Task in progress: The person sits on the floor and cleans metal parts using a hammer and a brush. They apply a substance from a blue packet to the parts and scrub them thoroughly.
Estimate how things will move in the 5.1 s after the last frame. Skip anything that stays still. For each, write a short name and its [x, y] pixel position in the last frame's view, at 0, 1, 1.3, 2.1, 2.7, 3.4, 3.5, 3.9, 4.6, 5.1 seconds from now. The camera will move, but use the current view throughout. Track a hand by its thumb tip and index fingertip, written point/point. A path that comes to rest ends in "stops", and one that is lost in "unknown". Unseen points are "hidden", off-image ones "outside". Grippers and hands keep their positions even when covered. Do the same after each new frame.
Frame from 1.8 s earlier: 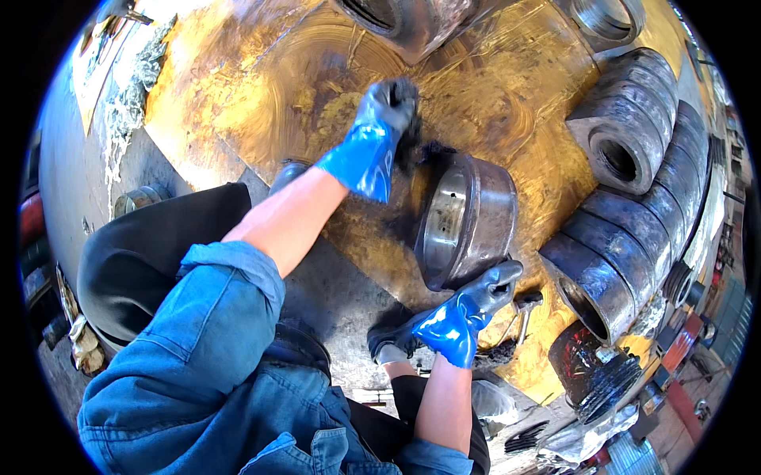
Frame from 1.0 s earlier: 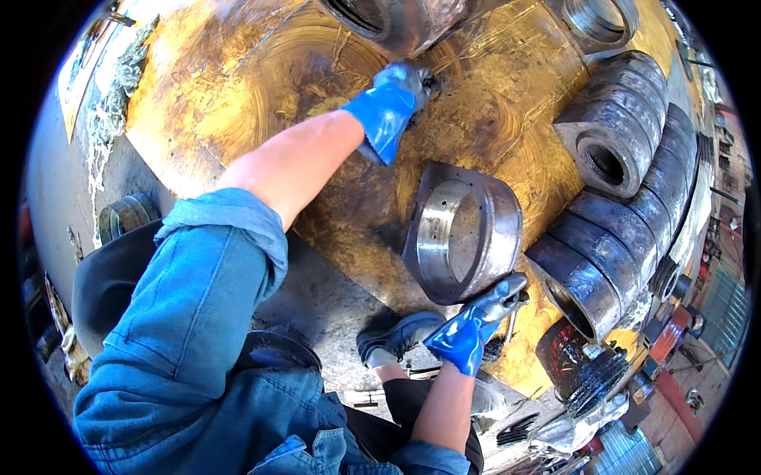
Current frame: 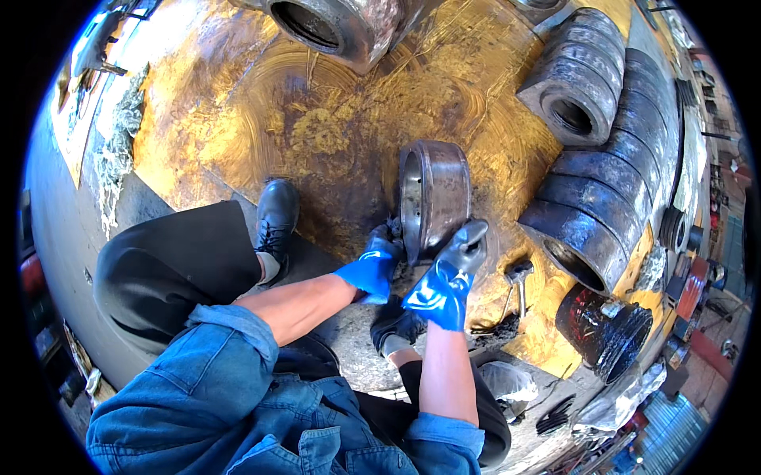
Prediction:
steel ring housing with bolt holes: [434, 199] [441, 201] [416, 194] [395, 192] [351, 194] [367, 196] [370, 197] [375, 198] [370, 202] [367, 203]
dark greasy wad of rag: [391, 230] [507, 229] [494, 246] [352, 160] [419, 150] [421, 205] [417, 216] [413, 230] [417, 145] [400, 186]
left hand: [406, 239]/[408, 232] [522, 294]/[541, 243] [417, 163]/[408, 152] [318, 184]/[339, 173] [291, 177]/[310, 184] [301, 181]/[322, 187] [314, 176]/[336, 185] [326, 173]/[348, 178] [312, 177]/[337, 182] [309, 178]/[332, 184]
right hand: [479, 222]/[464, 224] [516, 245]/[501, 213] [524, 257]/[523, 236] [347, 184]/[346, 157] [401, 159]/[404, 153] [425, 205]/[430, 191] [417, 228]/[423, 216] [413, 236]/[419, 226] [425, 159]/[432, 144] [413, 209]/[404, 189]

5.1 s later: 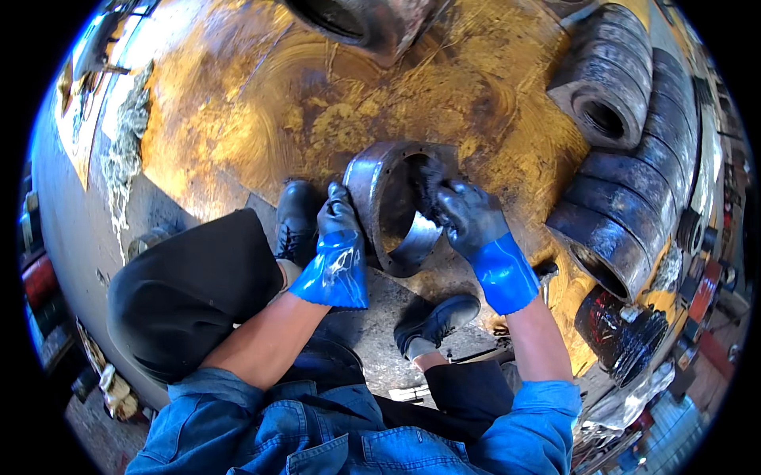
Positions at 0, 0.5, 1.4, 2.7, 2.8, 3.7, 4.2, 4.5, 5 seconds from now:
steel ring housing with bolt holes: [396, 205] [400, 203] [413, 200] [411, 205] [406, 202] stops
dark greasy wad of rag: [432, 190] [407, 229] [419, 233] [416, 215] [407, 232] [417, 190] [416, 228] [421, 179] [429, 223]
left hand: [334, 181]/[358, 186] [341, 183]/[361, 190] [355, 184]/[368, 184] [353, 184]/[363, 183] [347, 184]/[357, 183] [347, 185]/[354, 179] [354, 184]/[356, 180] [354, 184]/[363, 179] [345, 182]/[364, 181]
right hand: [445, 214]/[436, 193] [404, 231]/[401, 221] [406, 232]/[398, 230] [412, 222]/[402, 209] [401, 237]/[390, 225] [422, 170]/[405, 164] [407, 229]/[392, 219] [415, 187]/[408, 181] [448, 216]/[442, 199]

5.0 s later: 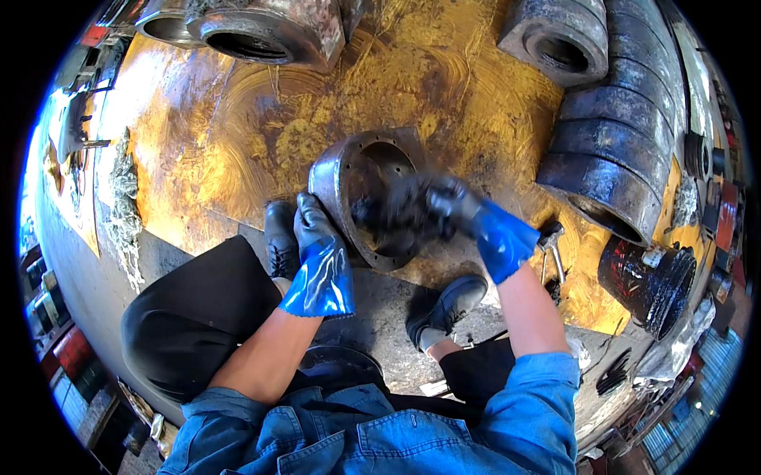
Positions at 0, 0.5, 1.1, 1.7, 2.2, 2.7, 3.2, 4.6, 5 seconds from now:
steel ring housing with bolt holes: [369, 196] [372, 197] [380, 195] [375, 196] [377, 197] [377, 189] [408, 171] [402, 197] [408, 183]
dark greasy wad of rag: [402, 211] [421, 162] [420, 134] [429, 241] [435, 235] [410, 238] [499, 76] [285, 133] [370, 112]
left hand: [304, 192]/[327, 186] [309, 192]/[321, 190] [309, 192]/[331, 186] [313, 189]/[339, 182] [319, 186]/[344, 181] [330, 183]/[356, 186] [389, 171]/[408, 174] [300, 109]/[308, 102] [378, 126]/[373, 107]
right hand: [419, 199]/[410, 184] [421, 170]/[423, 148] [418, 148]/[419, 131] [429, 243]/[431, 239] [434, 242]/[441, 231] [409, 251]/[414, 228] [568, 99]/[595, 58] [470, 161]/[489, 129] [443, 176]/[464, 156]

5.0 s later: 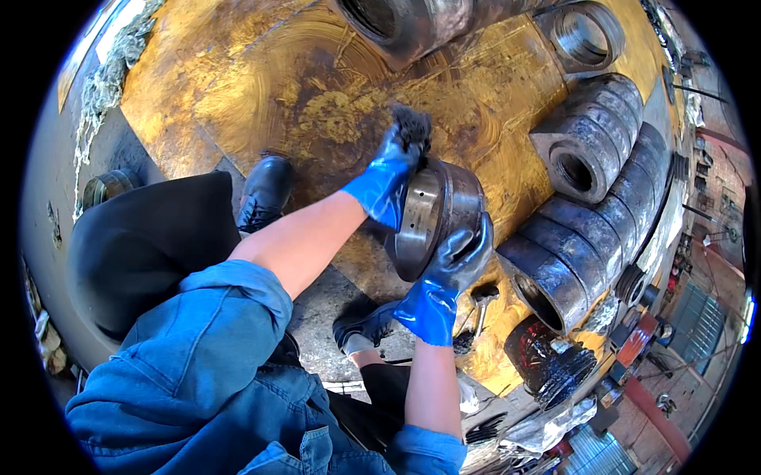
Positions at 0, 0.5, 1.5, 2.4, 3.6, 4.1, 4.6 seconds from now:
steel ring housing with bolt holes: [436, 216] [441, 220] [443, 196] [434, 235] [430, 205] stops
dark greasy wad of rag: [411, 127] [387, 242] [471, 236] [462, 244] [460, 269] [466, 144] [463, 259]
left hand: [410, 143]/[416, 125] [397, 253]/[408, 239] [462, 255]/[478, 242] [447, 258]/[469, 262] [464, 268]/[465, 263] [471, 156]/[475, 156] [455, 288]/[465, 272]
right hand: [467, 226]/[485, 218] [472, 228]/[488, 218] [500, 251]/[497, 232] [551, 351]/[559, 330] [580, 448]/[586, 422] [570, 460]/[576, 433] [586, 450]/[594, 417]

